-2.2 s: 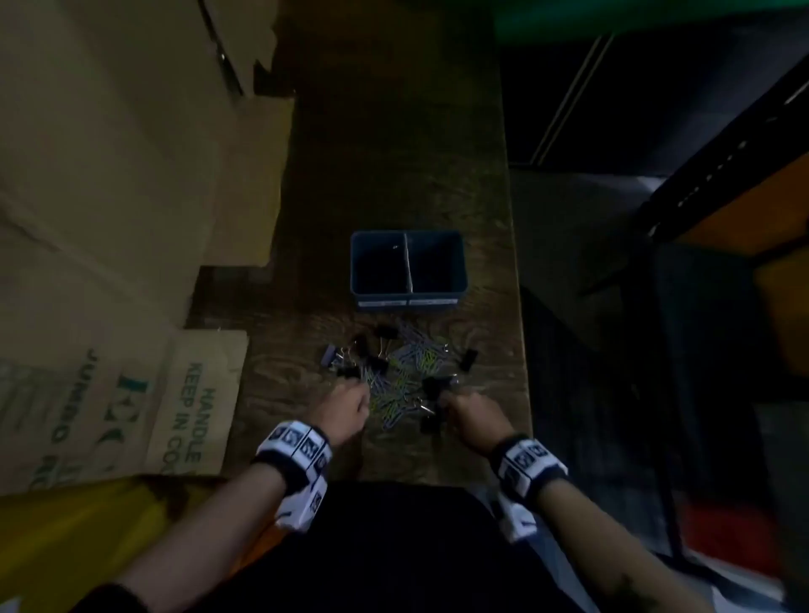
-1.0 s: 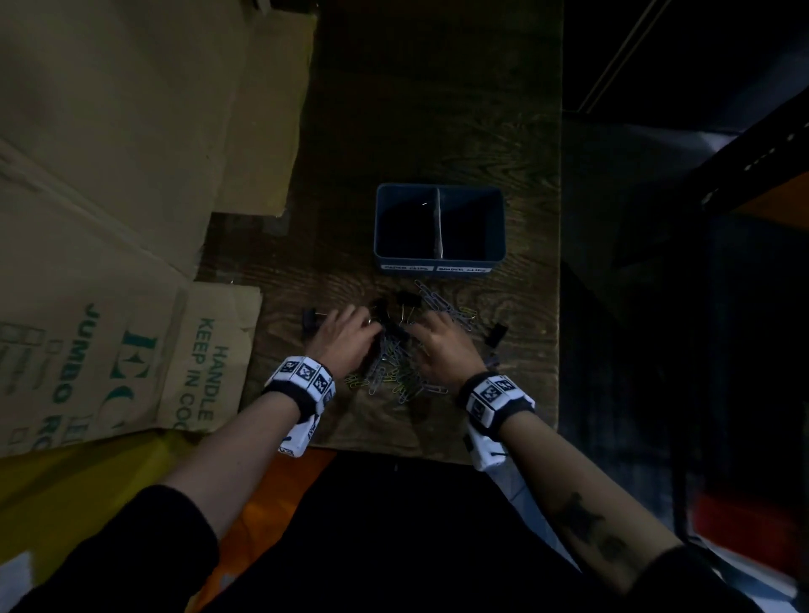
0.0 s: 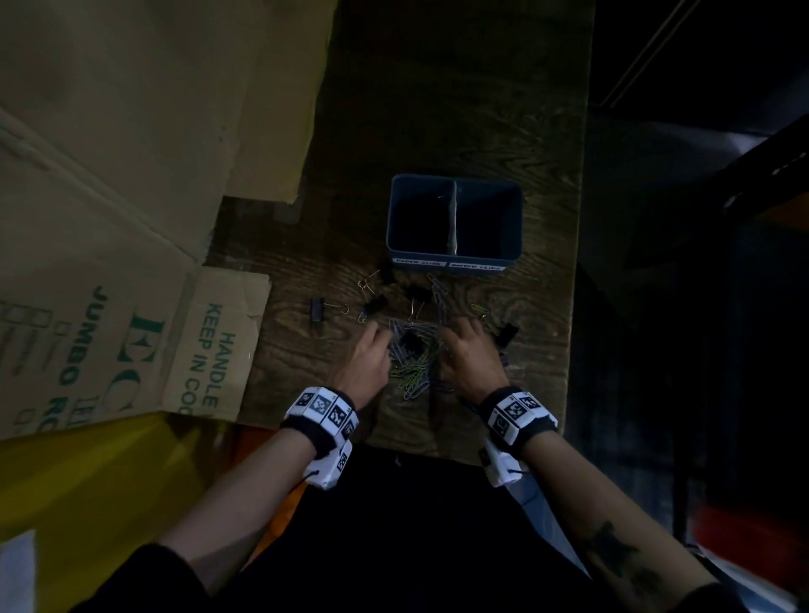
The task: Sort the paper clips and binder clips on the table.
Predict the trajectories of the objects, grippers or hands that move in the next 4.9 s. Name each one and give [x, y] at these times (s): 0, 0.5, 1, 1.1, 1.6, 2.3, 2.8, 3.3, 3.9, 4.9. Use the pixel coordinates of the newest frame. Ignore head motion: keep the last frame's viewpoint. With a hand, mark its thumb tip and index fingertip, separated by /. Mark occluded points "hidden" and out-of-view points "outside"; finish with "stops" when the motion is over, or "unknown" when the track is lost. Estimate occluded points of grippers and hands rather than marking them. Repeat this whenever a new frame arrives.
pile of coloured paper clips: [412, 360] [403, 358] [402, 356] [400, 356] [398, 360] [420, 363] [419, 363] [414, 359] [425, 347] [399, 363]
shiny black binder clip: [418, 293] [418, 293] [418, 293] [418, 293] [418, 293] [418, 293] [401, 290] [398, 280] stops
left hand: [385, 353]/[391, 339] [384, 368]/[394, 326] [379, 386]/[384, 348] [383, 389]/[384, 358] [375, 355]/[378, 322] [407, 356]/[413, 323] [403, 343]/[407, 305] [374, 326]/[379, 299] [362, 368]/[374, 327] [372, 376]/[378, 346]
right hand: [446, 361]/[442, 340] [422, 359]/[410, 337] [422, 354]/[416, 328] [417, 352]/[411, 329] [414, 341]/[405, 320] [445, 376]/[433, 353] [444, 344]/[435, 300] [454, 348]/[450, 322] [396, 389]/[385, 356] [416, 362]/[401, 327]

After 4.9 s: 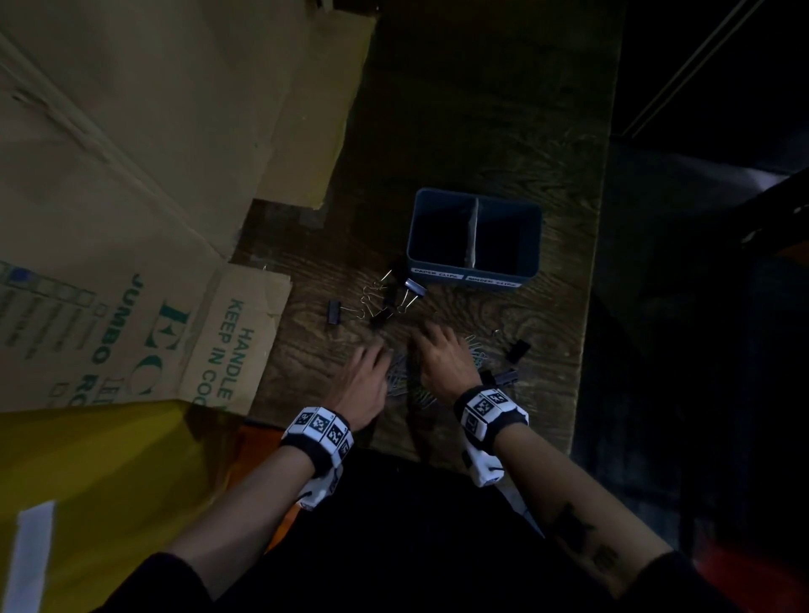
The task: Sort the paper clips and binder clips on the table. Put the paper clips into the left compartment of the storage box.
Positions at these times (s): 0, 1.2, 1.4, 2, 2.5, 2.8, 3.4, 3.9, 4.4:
pile of coloured paper clips: [411, 370] [428, 352] [427, 352] [424, 364] [429, 359] [436, 353] [447, 360] stops
purplish binder clip: [504, 378] [520, 376] stops
left hand: [383, 381]/[391, 352] [459, 397]/[476, 364] [444, 392]/[458, 359] [410, 389]/[410, 344] [424, 386]/[426, 336] [411, 358]/[427, 341] [446, 250]/[450, 245] [415, 251]/[423, 239] [398, 389]/[393, 345]
right hand: [427, 371]/[415, 335] [494, 444]/[484, 407] [494, 435]/[489, 400] [444, 383]/[440, 340] [433, 385]/[432, 338] [457, 361]/[448, 342] [473, 351]/[468, 346] [452, 238]/[454, 229] [493, 372]/[484, 346]

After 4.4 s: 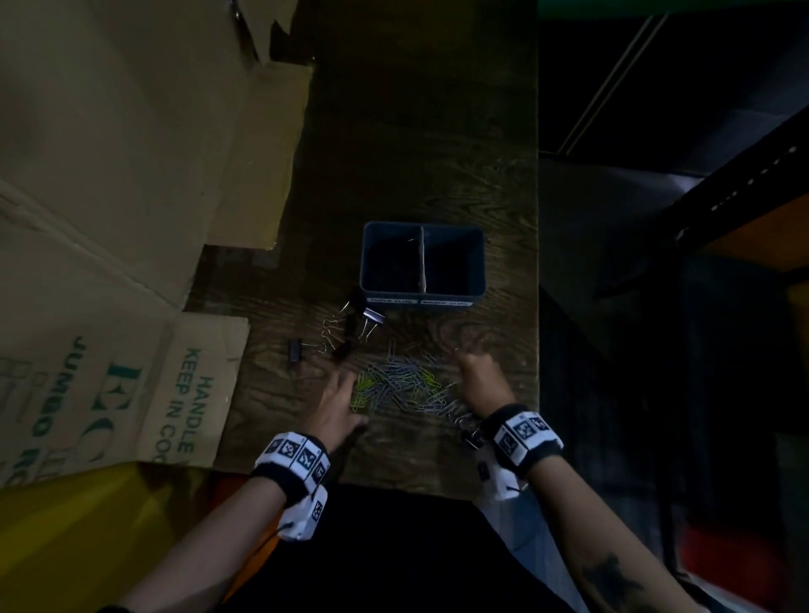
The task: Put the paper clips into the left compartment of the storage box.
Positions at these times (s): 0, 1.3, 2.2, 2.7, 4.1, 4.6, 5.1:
left hand: [366, 419]/[357, 376] [386, 374]/[391, 369] [369, 257]/[372, 251] [384, 411]/[365, 364] [393, 395]/[403, 362] [380, 370]/[380, 368] [403, 257]/[398, 252]
right hand: [456, 390]/[446, 366] [431, 381]/[416, 374] [410, 261]/[412, 256] [436, 335]/[430, 331] [414, 394]/[416, 358] [427, 378]/[424, 373] [419, 309]/[421, 304]

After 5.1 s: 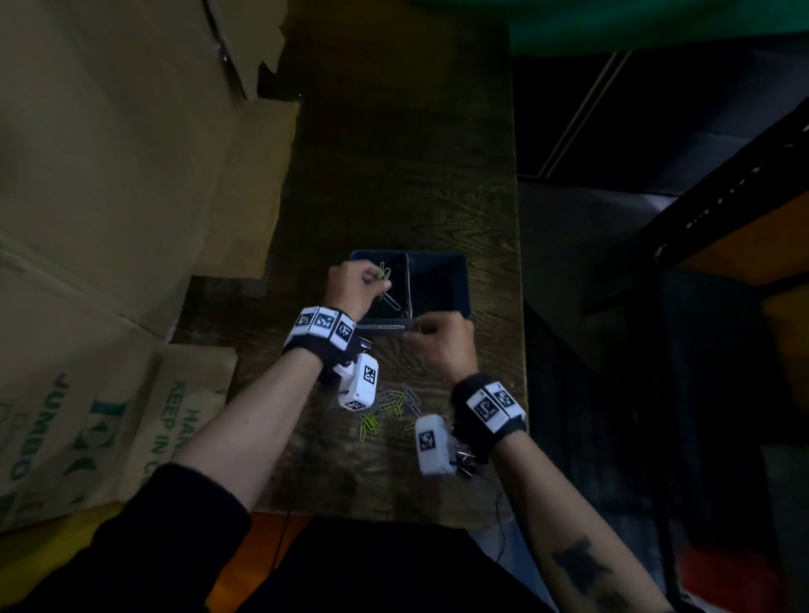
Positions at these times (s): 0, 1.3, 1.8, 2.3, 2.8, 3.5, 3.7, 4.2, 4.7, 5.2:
pile of coloured paper clips: [389, 411] [388, 402] [390, 406] [392, 409] [392, 412] [392, 412] [392, 412] [395, 408] [387, 349] [378, 289]
left hand: [388, 285]/[383, 279] [369, 413]/[381, 381] [381, 411]/[396, 391] [376, 400]/[377, 398] [384, 292]/[383, 288] [359, 394]/[361, 379] [364, 428]/[372, 392] [388, 429]/[386, 385] [390, 409]/[395, 401] [381, 380]/[383, 373]
right hand: [405, 336]/[407, 330] [408, 413]/[404, 383] [401, 410]/[397, 393] [415, 409]/[415, 410] [419, 388]/[423, 387] [408, 342]/[408, 332] [424, 411]/[420, 403] [418, 413]/[413, 402] [416, 404]/[408, 403] [424, 414]/[427, 417]

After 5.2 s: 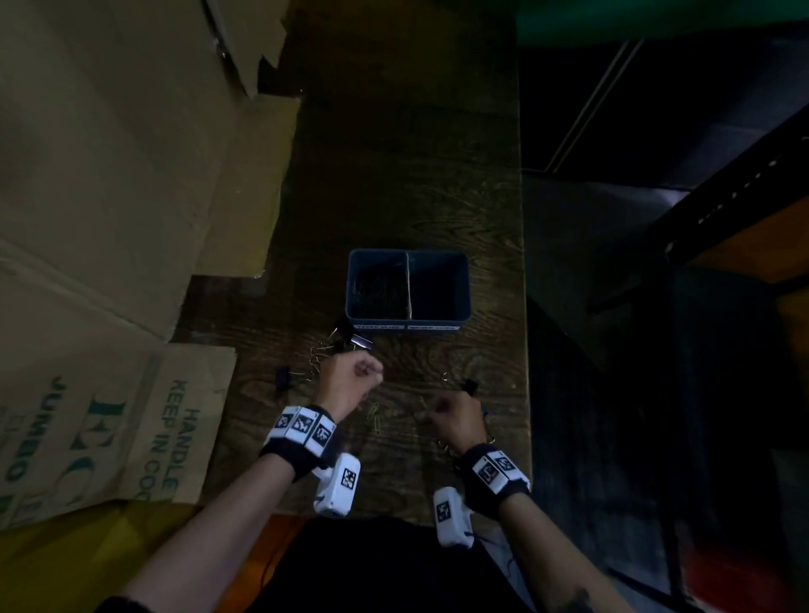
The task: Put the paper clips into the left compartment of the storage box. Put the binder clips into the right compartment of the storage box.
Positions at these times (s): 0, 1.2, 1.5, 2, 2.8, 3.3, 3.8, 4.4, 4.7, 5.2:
black binder clip: [469, 387] [469, 387] [469, 387] [469, 387] [467, 390] [444, 378] [429, 373] [424, 388] [424, 388] hidden
black binder clip: [329, 379] [329, 379] [329, 379] [329, 379] [329, 379] [348, 390] hidden hidden hidden hidden
purplish binder clip: [476, 413] [476, 413] [476, 413] [476, 413] [457, 417] [445, 420] hidden hidden hidden hidden
black binder clip: [455, 476] [455, 476] [455, 476] [455, 476] [455, 476] [455, 476] [455, 476] [455, 476] [435, 447] [437, 443]
left hand: [380, 381]/[382, 374] [369, 411]/[373, 403] [360, 414]/[358, 410] [369, 431]/[368, 436] [322, 330]/[323, 325] [339, 405]/[341, 367] [356, 363]/[345, 326] [378, 406]/[359, 360] [376, 433]/[381, 362] [398, 410]/[396, 364]
right hand: [423, 416]/[426, 419] [382, 419]/[388, 414] [391, 419]/[396, 413] [387, 376]/[388, 376] [466, 397]/[478, 378] [435, 443]/[445, 393] [419, 397]/[434, 356] [429, 444]/[458, 386] [430, 464]/[437, 397] [404, 416]/[416, 365]

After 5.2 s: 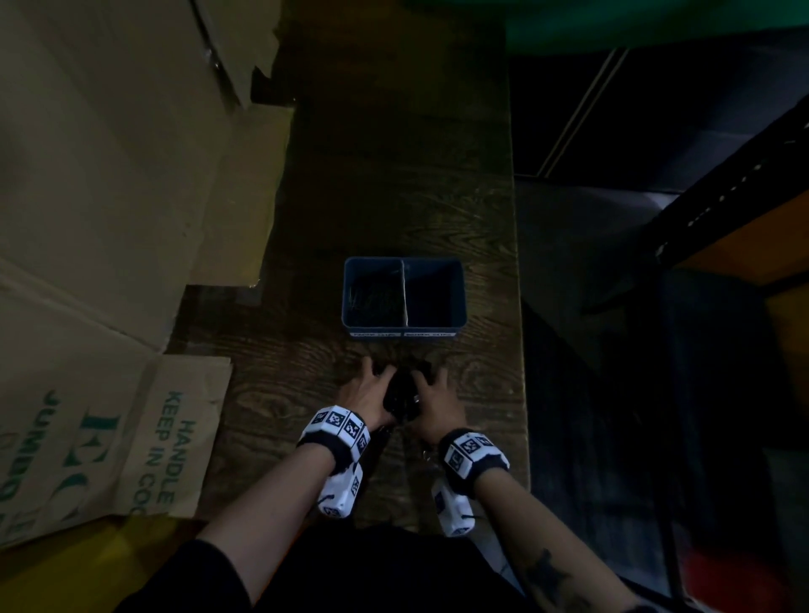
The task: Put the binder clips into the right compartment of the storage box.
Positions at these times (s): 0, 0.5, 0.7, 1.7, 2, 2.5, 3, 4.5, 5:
left hand: [395, 418]/[393, 371] [381, 392]/[388, 377] [385, 380]/[388, 368] [377, 424]/[356, 364] [378, 450]/[392, 369] [401, 421]/[405, 378] [400, 404]/[407, 390] [412, 441]/[379, 385] [385, 424]/[396, 413]
right hand: [402, 424]/[413, 372] [421, 398]/[414, 377] [438, 397]/[434, 378] [439, 431]/[453, 385] [427, 444]/[433, 372] [410, 420]/[423, 377] [411, 411]/[410, 392] [414, 393]/[424, 358] [434, 398]/[433, 375]

